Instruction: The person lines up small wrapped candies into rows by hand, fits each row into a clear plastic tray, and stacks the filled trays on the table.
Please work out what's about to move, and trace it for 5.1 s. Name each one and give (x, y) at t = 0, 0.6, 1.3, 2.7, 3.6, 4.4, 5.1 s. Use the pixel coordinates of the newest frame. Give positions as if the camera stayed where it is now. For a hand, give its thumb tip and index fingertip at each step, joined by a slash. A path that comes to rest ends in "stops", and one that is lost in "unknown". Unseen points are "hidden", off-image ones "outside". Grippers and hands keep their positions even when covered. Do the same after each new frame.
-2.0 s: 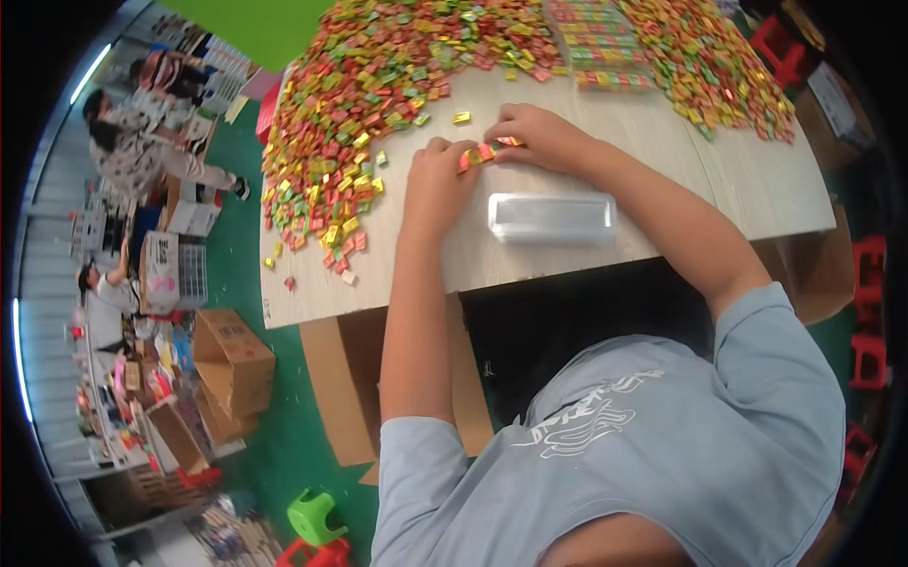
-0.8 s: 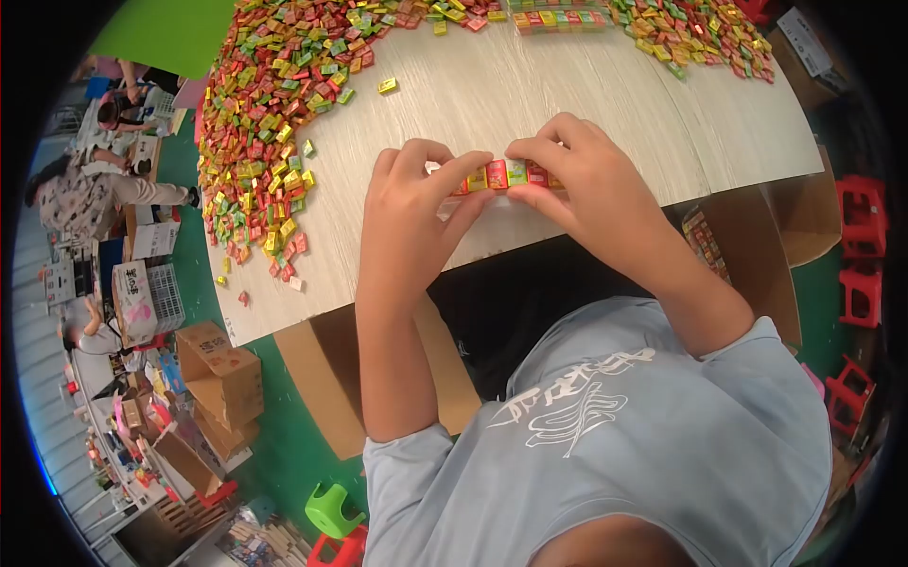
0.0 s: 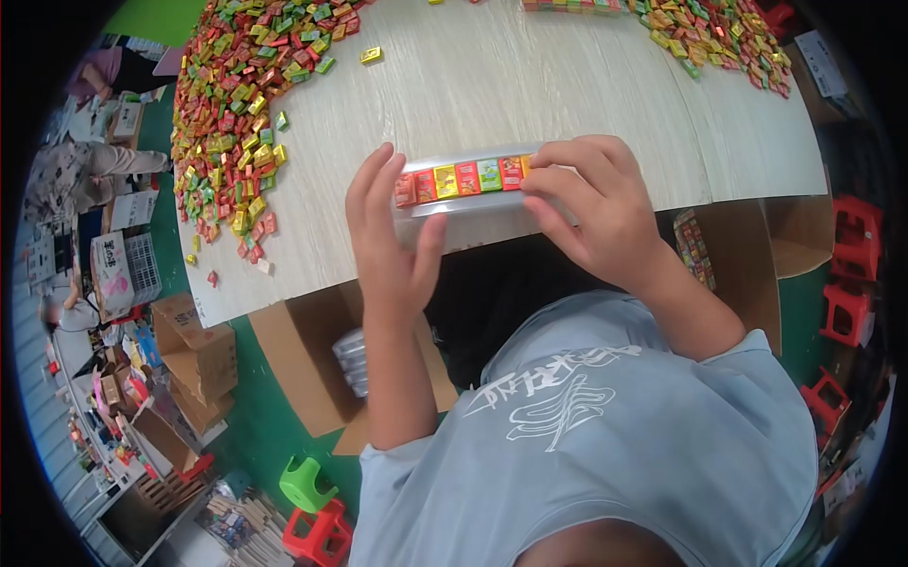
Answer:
stack of clear plastic trays: (465, 193) (453, 206) (479, 189) (488, 183) stops
row of wrapped candies: (467, 179) (474, 180) (565, 4) outside stops
clear plastic tray: (467, 181) (468, 190) (564, 7) outside stops
row of wrapped candies: hidden hidden hidden hidden (371, 69) (394, 74) (367, 73)
left hand: (440, 208)/(396, 154) (455, 213)/(398, 155) (456, 217)/(377, 151) (364, 92)/(349, 74) (373, 79)/(377, 64) (403, 81)/(396, 48) (374, 80)/(366, 69)
right hand: (534, 201)/(533, 181) (523, 192)/(518, 162) (612, 15)/(610, 1) outside (408, 75)/(417, 63) (456, 17)/outside outside

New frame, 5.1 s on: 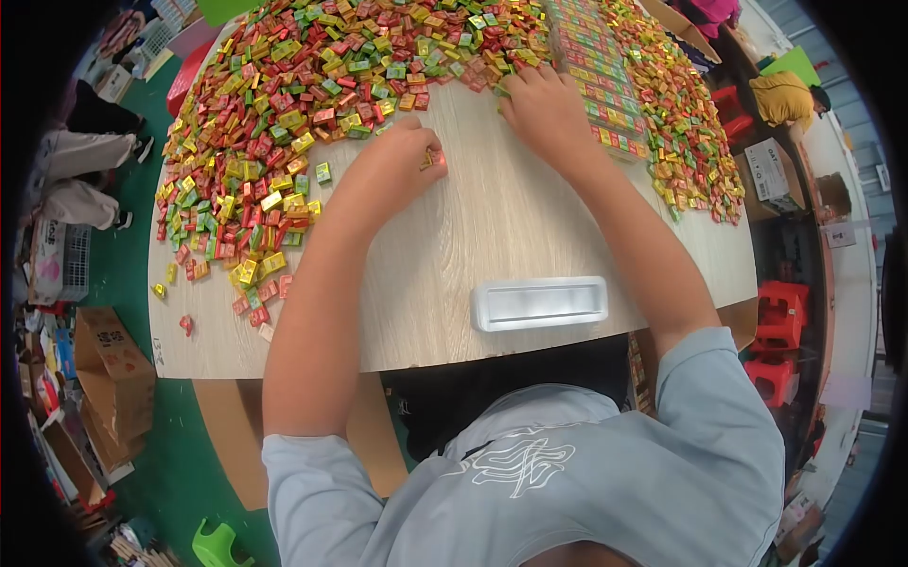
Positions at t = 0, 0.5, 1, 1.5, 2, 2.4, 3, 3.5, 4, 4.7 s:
row of wrapped candies: (433, 160) (424, 156) (439, 159) (429, 153) (439, 159) (440, 158) (448, 158) (446, 158) (446, 159) (455, 158)
right hand: (507, 100)/(513, 91) (464, 128)/(474, 125) (481, 97)/(485, 90) (483, 120)/(480, 115) (478, 155)/(470, 146) (492, 141)/(489, 131) (515, 115)/(516, 98) (524, 128)/(516, 107) (480, 163)/(478, 150) (500, 157)/(491, 140)

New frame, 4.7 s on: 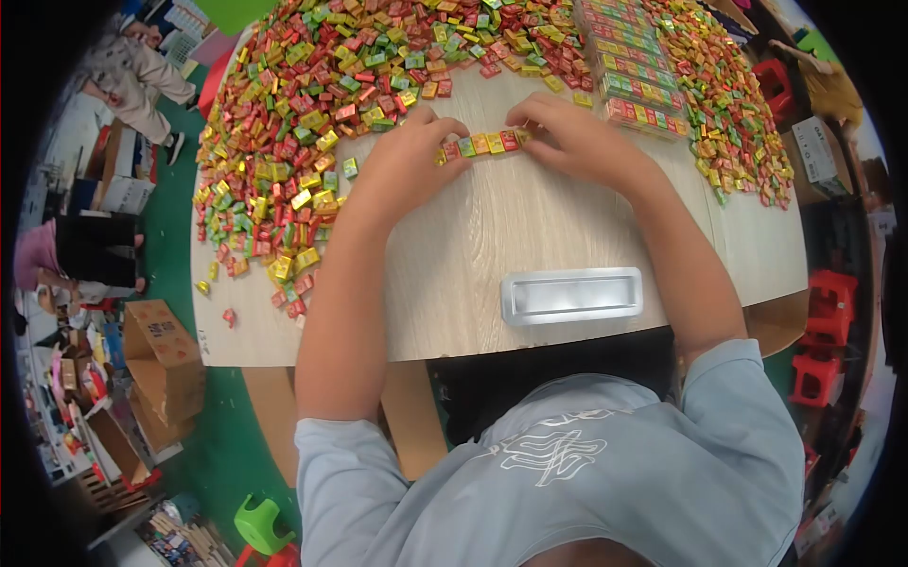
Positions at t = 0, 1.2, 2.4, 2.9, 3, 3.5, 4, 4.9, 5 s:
stack of clear plastic trays: (572, 296) (572, 296) (572, 296) (572, 296) (572, 302) (573, 327) (570, 311) (555, 310) (556, 309)
row of wrapped candies: (481, 145) (462, 154) (488, 148) (553, 276) (550, 278) (575, 281) (571, 283) (558, 290) (557, 291)
left hand: (465, 167)/(460, 138) (463, 181)/(462, 153) (501, 173)/(499, 138) (558, 310)/(569, 278) (553, 310)/(560, 277) (542, 327)/(545, 300) (532, 323)/(509, 280) stops
right hand: (528, 141)/(518, 123) (503, 160)/(491, 146) (532, 169)/(524, 138) (603, 311)/(600, 280) (597, 311)/(597, 280) (606, 329)/(613, 298) (616, 326)/(621, 306) (604, 315)/(603, 293) (607, 318)/(605, 295)

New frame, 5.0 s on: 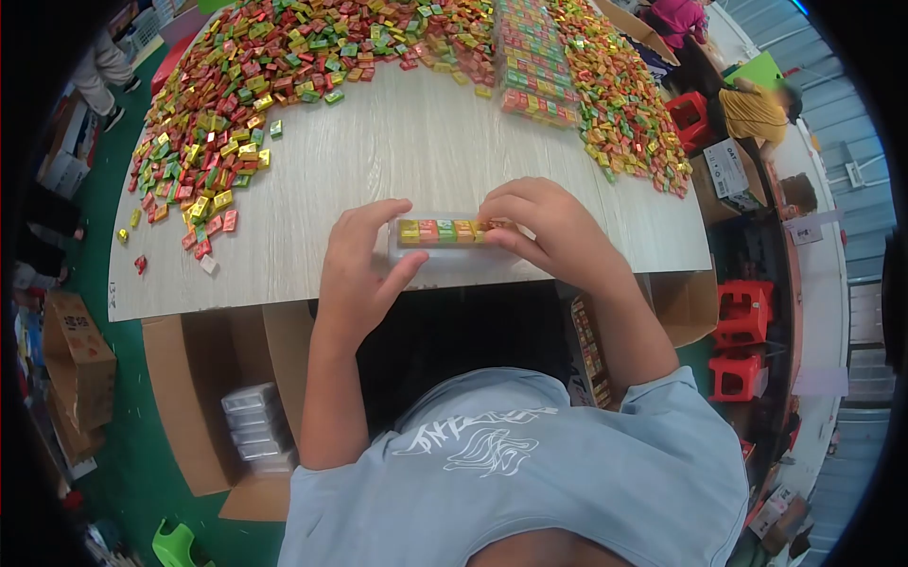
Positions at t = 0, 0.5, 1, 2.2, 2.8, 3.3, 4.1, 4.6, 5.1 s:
row of wrapped candies: (445, 231) (537, 103) stops
clear plastic tray: (445, 232) (536, 105) stops
left hand: (416, 252)/(403, 205) (419, 253)/(401, 207) (424, 246)/(406, 204) (409, 243)/(405, 199) (375, 177)/(375, 151) (391, 169)/(394, 144) (372, 185)/(369, 149) (364, 190)/(358, 143) (376, 183)/(370, 145)
right hand: (492, 240)/(489, 220) (563, 113)/(563, 101) (558, 120)/(557, 98) (399, 171)/(372, 132) (429, 155)/(416, 142) (428, 149)/(423, 136) (445, 159)/(428, 145) (407, 163)/(411, 153) (434, 135)/(434, 123)

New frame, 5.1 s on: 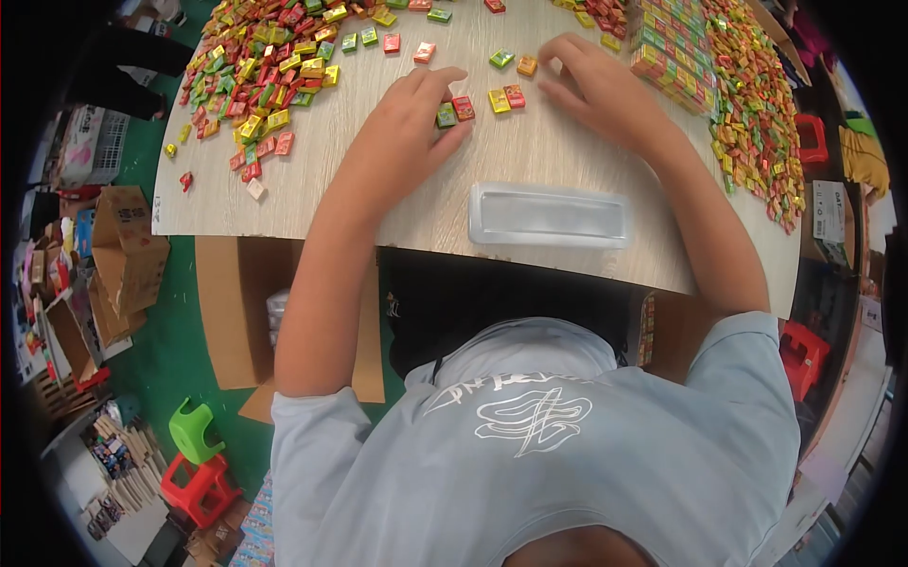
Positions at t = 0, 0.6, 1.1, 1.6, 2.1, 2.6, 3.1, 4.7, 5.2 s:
row of wrapped candies: (457, 112) (493, 102) (499, 110) (499, 110) (502, 108) (502, 114) (501, 117) (550, 234) (557, 228)
clear plastic tray: (549, 214) (549, 214) (549, 214) (549, 214) (549, 214) (549, 214) (549, 214) (550, 236) (555, 230)
left hand: (463, 123)/(461, 78) (479, 125)/(470, 98) (487, 120)/(475, 85) (412, 116)/(407, 106) (456, 133)/(446, 120) (479, 138)/(468, 111) (492, 130)/(489, 102) (535, 232)/(530, 202) unknown
right hand: (545, 80)/(547, 65) (527, 109)/(500, 65) (518, 99)/(504, 69) (559, 89)/(555, 82) (545, 119)/(529, 89) (528, 126)/(525, 107) (526, 134)/(520, 106) (568, 240)/(585, 228) unknown

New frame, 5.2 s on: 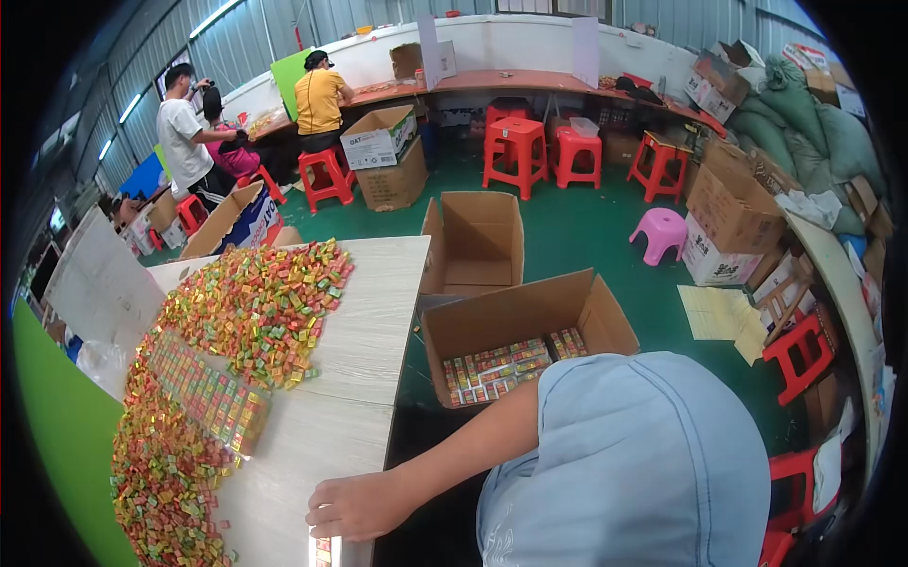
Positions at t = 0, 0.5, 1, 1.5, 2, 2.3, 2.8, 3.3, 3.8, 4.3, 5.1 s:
stack of clear plastic trays: hidden hidden (336, 555) (337, 555) (339, 550) (338, 547) (337, 548) (330, 544) stops
row of wrapped candies: (325, 557) (324, 552) (322, 546) (325, 547) (325, 547) (325, 545) (325, 545) (306, 528) (277, 427) (269, 431) hidden
clear plastic tray: (326, 558) (325, 553) (325, 548) (328, 548) (328, 548) (327, 546) (326, 546) (308, 529) (278, 428) (270, 432) hidden

